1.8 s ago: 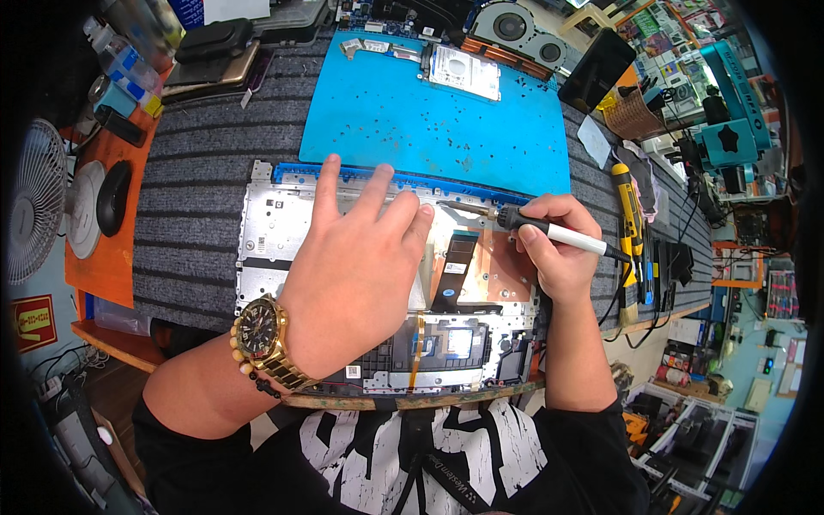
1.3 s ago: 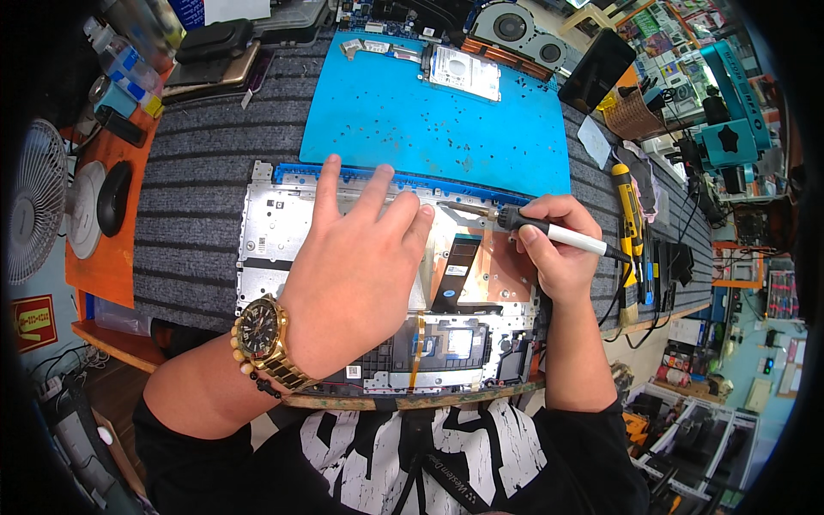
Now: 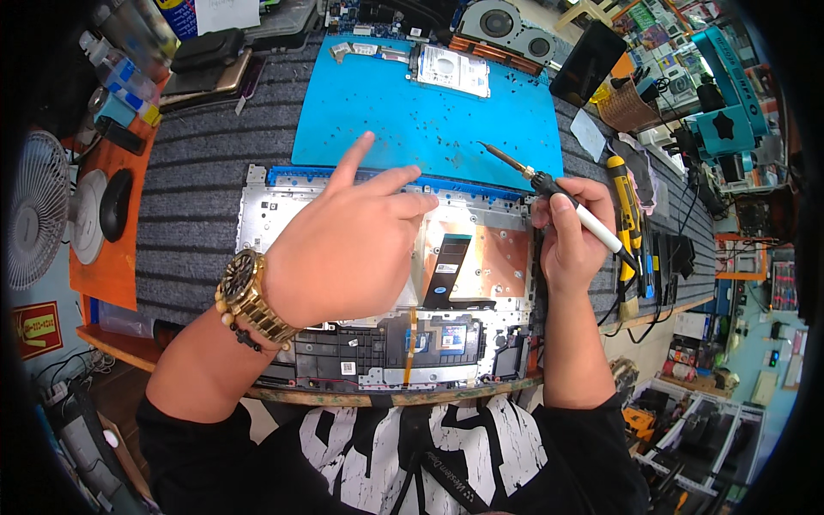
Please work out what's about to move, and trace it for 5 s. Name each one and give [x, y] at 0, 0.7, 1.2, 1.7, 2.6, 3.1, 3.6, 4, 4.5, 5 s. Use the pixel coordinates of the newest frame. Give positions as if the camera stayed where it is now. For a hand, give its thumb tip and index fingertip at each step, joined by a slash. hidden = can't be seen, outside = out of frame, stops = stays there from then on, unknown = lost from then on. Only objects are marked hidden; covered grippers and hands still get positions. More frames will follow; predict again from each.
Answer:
soldering iron with white handle: [559, 194] [588, 187] [606, 152] [541, 170] [539, 168] [511, 202] [501, 206] stops
left hand: [392, 247]/[407, 226] [397, 265]/[409, 217] [393, 266]/[391, 216] stops
right hand: [557, 198]/[561, 184] [591, 189]/[593, 176] [616, 150]/[610, 140] [540, 166]/[541, 162] [535, 168]/[538, 160] [510, 203]/[512, 190] [499, 208]/[499, 194] stops

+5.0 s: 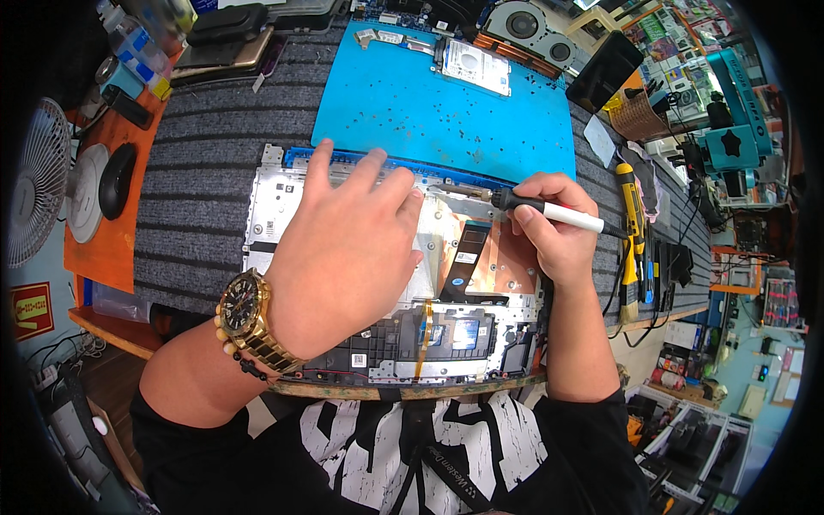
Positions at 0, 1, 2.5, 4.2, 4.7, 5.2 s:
soldering iron with white handle: [521, 203] [522, 204] [546, 172] [523, 201] stops
right hand: [517, 209]/[520, 193] [517, 209]/[521, 192] [544, 172]/[547, 162] [518, 204]/[520, 190] [519, 204]/[520, 190] [514, 209]/[517, 195]

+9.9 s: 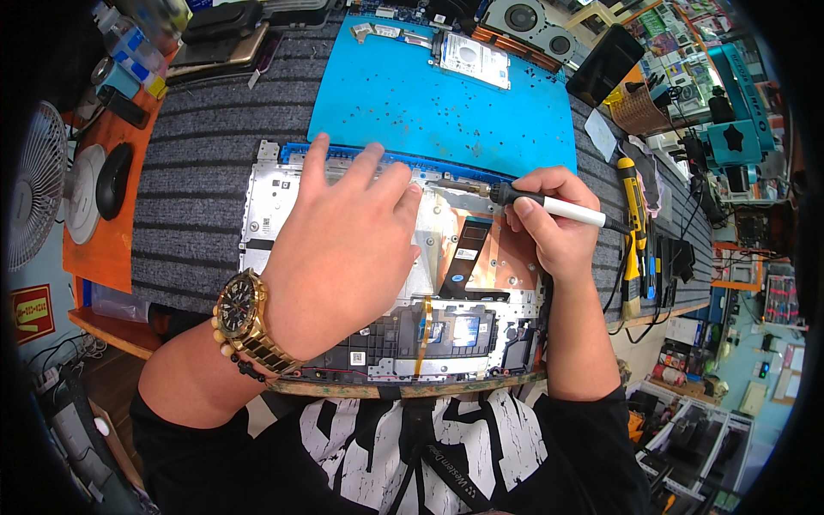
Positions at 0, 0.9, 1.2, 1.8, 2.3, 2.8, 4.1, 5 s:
soldering iron with white handle: [521, 197] [520, 196] [519, 197] [551, 189] [578, 172] [589, 169] [596, 160] [560, 155]
right hand: [518, 201]/[519, 186] [517, 200]/[518, 186] [516, 200]/[517, 186] [545, 192]/[547, 179] [585, 174]/[584, 163] [597, 169]/[593, 159] [604, 160]/[600, 151] [566, 155]/[563, 148]

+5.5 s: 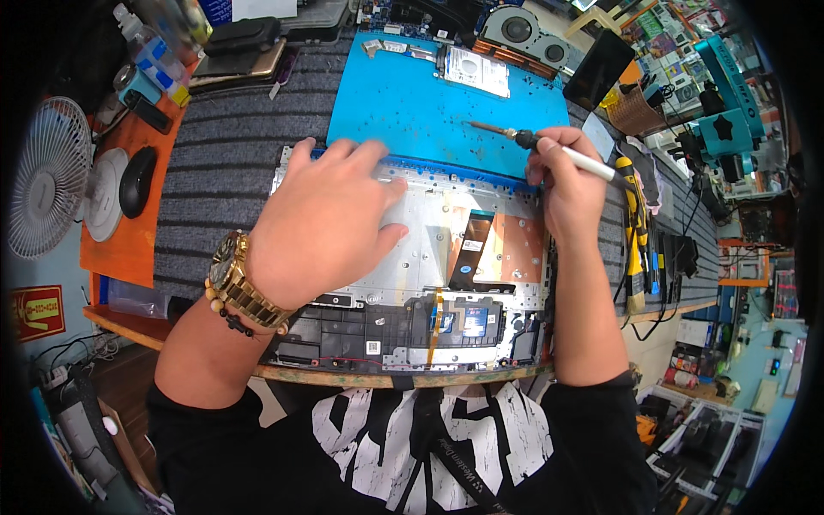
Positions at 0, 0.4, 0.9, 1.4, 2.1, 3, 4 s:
soldering iron with white handle: [542, 145] [539, 151] [539, 155] [506, 179] [503, 180] [537, 154] [529, 164]
right hand: [540, 142]/[539, 140] [539, 147]/[540, 145] [542, 152]/[541, 146] [503, 181]/[503, 168] [498, 183]/[498, 171] [536, 155]/[537, 146] [528, 163]/[527, 154]

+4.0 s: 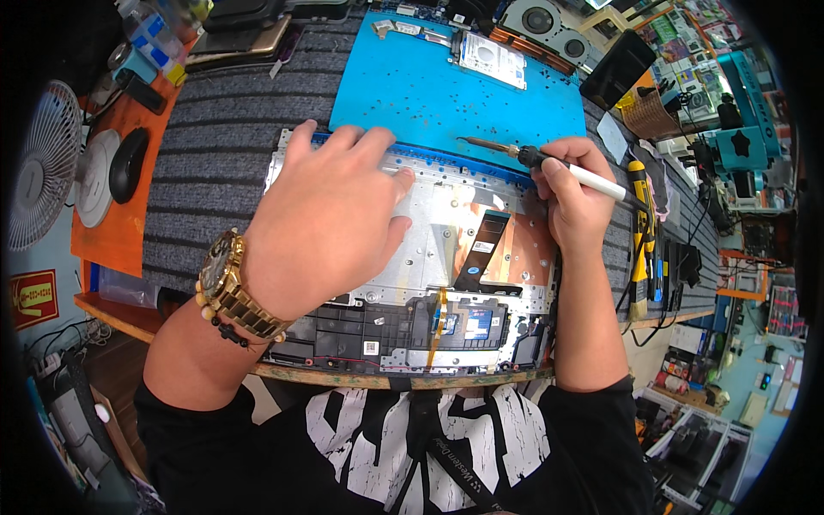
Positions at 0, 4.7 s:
soldering iron with white handle: [545, 162] [517, 182]
right hand: [544, 161]/[543, 151] [511, 188]/[515, 173]

